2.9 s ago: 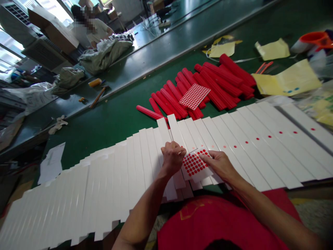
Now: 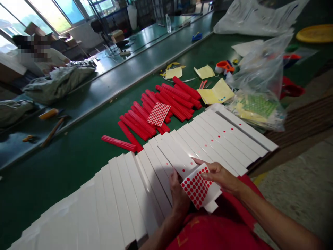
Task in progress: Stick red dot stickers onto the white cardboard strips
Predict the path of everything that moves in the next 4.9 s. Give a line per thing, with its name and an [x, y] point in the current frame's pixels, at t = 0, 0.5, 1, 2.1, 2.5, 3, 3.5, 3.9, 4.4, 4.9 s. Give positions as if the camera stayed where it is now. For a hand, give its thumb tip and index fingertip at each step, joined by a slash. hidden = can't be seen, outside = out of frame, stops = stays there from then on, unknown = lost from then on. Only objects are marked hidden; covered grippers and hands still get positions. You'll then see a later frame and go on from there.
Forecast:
red dot sticker sheet: [197, 186] [240, 155] hidden [159, 182] [162, 182] [164, 182] [172, 185] [180, 185] [174, 184] [170, 181]
small bunch of white cardboard strips: [185, 169] [226, 140] hidden [232, 138] stops
right hand: [203, 176]/[193, 169] [245, 148]/[239, 145] unknown

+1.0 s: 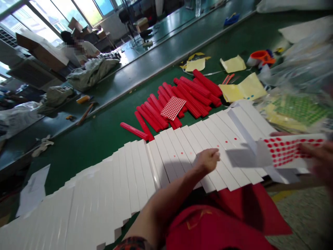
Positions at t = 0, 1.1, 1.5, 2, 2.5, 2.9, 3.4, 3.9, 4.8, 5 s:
red dot sticker sheet: hidden [164, 171] [167, 171] [169, 172] [176, 176] [184, 178] [178, 176] [174, 173] [175, 173] [173, 172]
left hand: [220, 154]/[221, 153] [155, 173]/[157, 162] [156, 170]/[159, 165] [156, 169]/[159, 168] [162, 164]/[163, 165] unknown

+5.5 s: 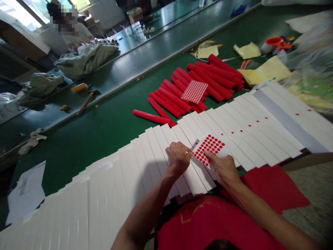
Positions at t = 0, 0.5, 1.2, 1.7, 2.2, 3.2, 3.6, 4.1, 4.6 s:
red dot sticker sheet: [209, 150] [205, 151] [202, 152] [197, 153] [191, 154] [184, 162] [182, 162] stops
left hand: [190, 152]/[191, 153] [176, 151]/[177, 153] [176, 151]/[175, 150] [184, 161]/[183, 156] [184, 162]/[185, 155] [179, 159]/[180, 151] [180, 161]/[173, 151] [179, 161]/[176, 156] [177, 159]/[174, 165]
right hand: [204, 152]/[207, 153] [199, 154]/[204, 154] [196, 155]/[200, 157] [192, 154]/[196, 156] [188, 157]/[189, 155] [191, 155]/[191, 148] [188, 155]/[191, 158] [188, 155]/[186, 158] [187, 153]/[187, 158]

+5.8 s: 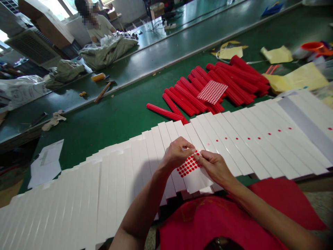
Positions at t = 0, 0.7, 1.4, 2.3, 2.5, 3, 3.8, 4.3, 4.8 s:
red dot sticker sheet: [191, 170] [197, 177] [194, 178] [192, 177] [192, 177] [191, 177] [190, 177] [188, 177] [189, 180]
left hand: [193, 150]/[194, 151] [183, 147]/[184, 149] [177, 147]/[178, 149] [176, 149]/[176, 151] [169, 148]/[170, 150] [185, 156]/[185, 159] [160, 150]/[161, 152] [172, 156]/[174, 160] [177, 164]/[180, 166]
right hand: [195, 156]/[205, 166] [198, 161]/[207, 172] [195, 162]/[204, 171] [192, 161]/[198, 171] [191, 161]/[198, 170] [191, 160]/[198, 170] [189, 161]/[200, 169] [188, 161]/[197, 170] [186, 163]/[195, 172]

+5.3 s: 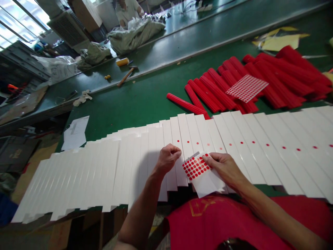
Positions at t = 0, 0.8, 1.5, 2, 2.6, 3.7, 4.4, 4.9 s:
red dot sticker sheet: [201, 173] [200, 172] [200, 173] [203, 170] [207, 168] [224, 168] outside outside
wide bunch of white cardboard strips: [198, 148] [198, 148] [198, 148] [198, 148] [191, 149] [205, 149] [305, 159] [314, 156]
left hand: [178, 153]/[179, 155] [185, 156]/[187, 158] [167, 148]/[168, 149] [162, 147]/[160, 144] [169, 161]/[166, 153] [196, 163]/[180, 157] [332, 183]/[284, 158] unknown

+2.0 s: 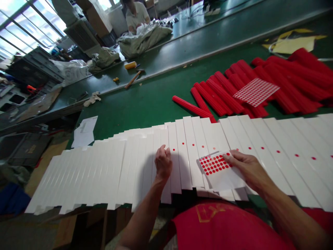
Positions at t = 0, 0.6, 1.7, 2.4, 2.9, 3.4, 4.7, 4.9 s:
red dot sticker sheet: [208, 175] [212, 172] [231, 174] outside outside [252, 185] [223, 179] [227, 174]
wide bunch of white cardboard strips: [197, 151] [197, 153] [213, 154] [325, 170] outside outside stops
left hand: [166, 149]/[165, 146] [174, 163]/[171, 155] [201, 166]/[184, 160] outside/[297, 167] unknown

